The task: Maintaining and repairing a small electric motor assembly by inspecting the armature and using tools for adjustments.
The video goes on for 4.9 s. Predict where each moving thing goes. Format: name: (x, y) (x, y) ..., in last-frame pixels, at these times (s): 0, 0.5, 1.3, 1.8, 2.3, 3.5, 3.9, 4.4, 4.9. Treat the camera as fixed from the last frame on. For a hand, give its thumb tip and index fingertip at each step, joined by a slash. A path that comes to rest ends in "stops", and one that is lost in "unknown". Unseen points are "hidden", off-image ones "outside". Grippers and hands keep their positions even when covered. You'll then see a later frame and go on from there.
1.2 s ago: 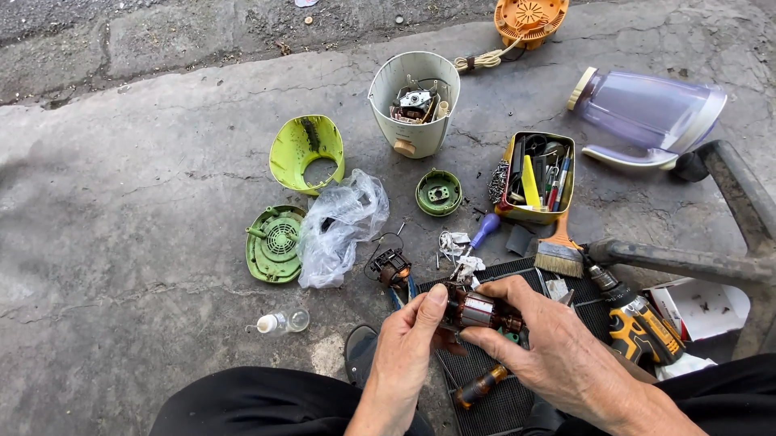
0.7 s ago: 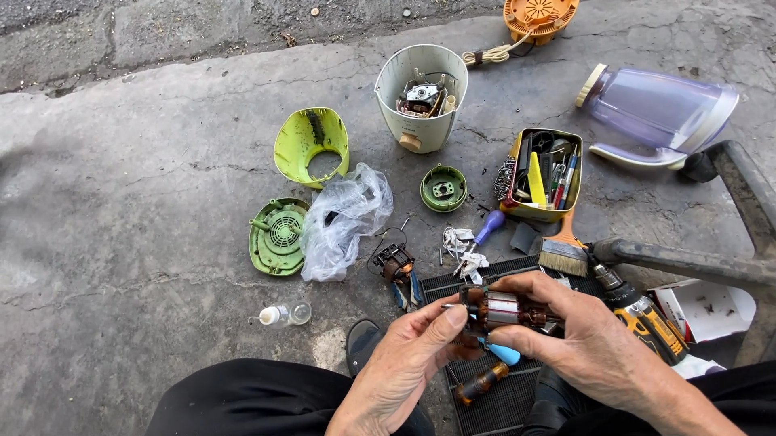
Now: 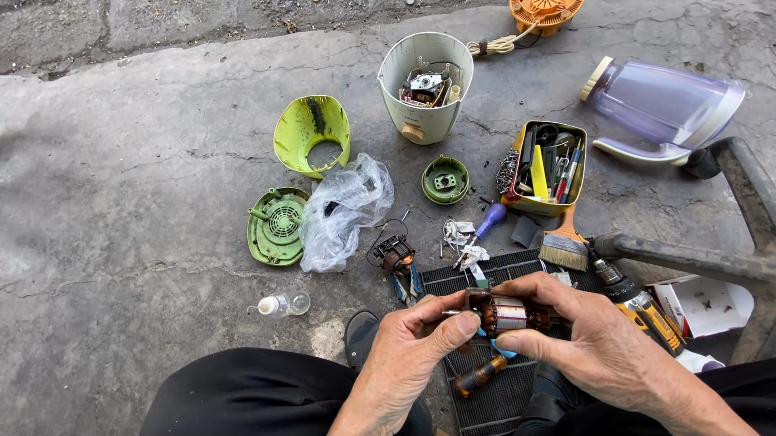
motor armature with metal end bracket: (508, 314) (505, 314) (507, 328) (500, 327) (502, 328) (508, 433) outside outside outside
left hand: (472, 323)/(479, 300) (479, 327)/(478, 297) (474, 355)/(486, 319) (477, 352)/(491, 321) (477, 358)/(491, 322) outside/(485, 415) outside/(477, 430) outside/(465, 435) outside
right hand: (509, 343)/(498, 305) (506, 345)/(500, 313) (514, 364)/(507, 322) (510, 360)/(505, 324) (513, 354)/(499, 316) outside outside outside outside

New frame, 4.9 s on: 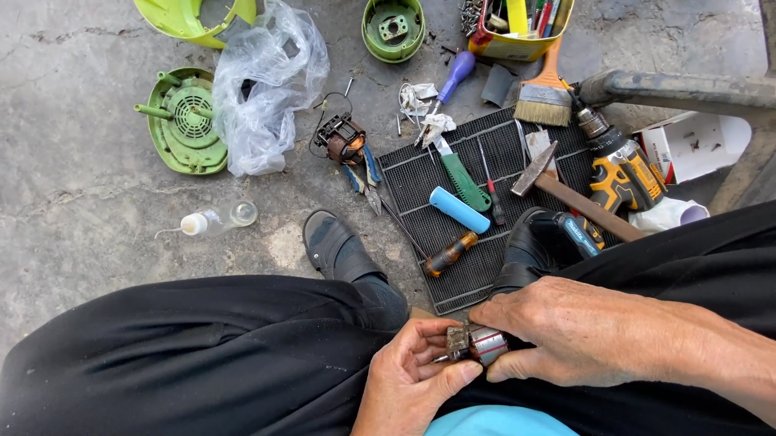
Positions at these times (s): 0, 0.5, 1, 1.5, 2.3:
motor armature with metal end bracket: (485, 343) (493, 345) (494, 337) (481, 330) (458, 241)
left hand: (472, 375)/(458, 330) (474, 378)/(467, 329) (480, 384)/(466, 332) (478, 363)/(449, 332) (455, 271)/(445, 245)
right hand: (501, 381)/(496, 358) (504, 382)/(500, 365) (504, 373)/(491, 352) (493, 368)/(483, 343) (466, 276)/(473, 220)

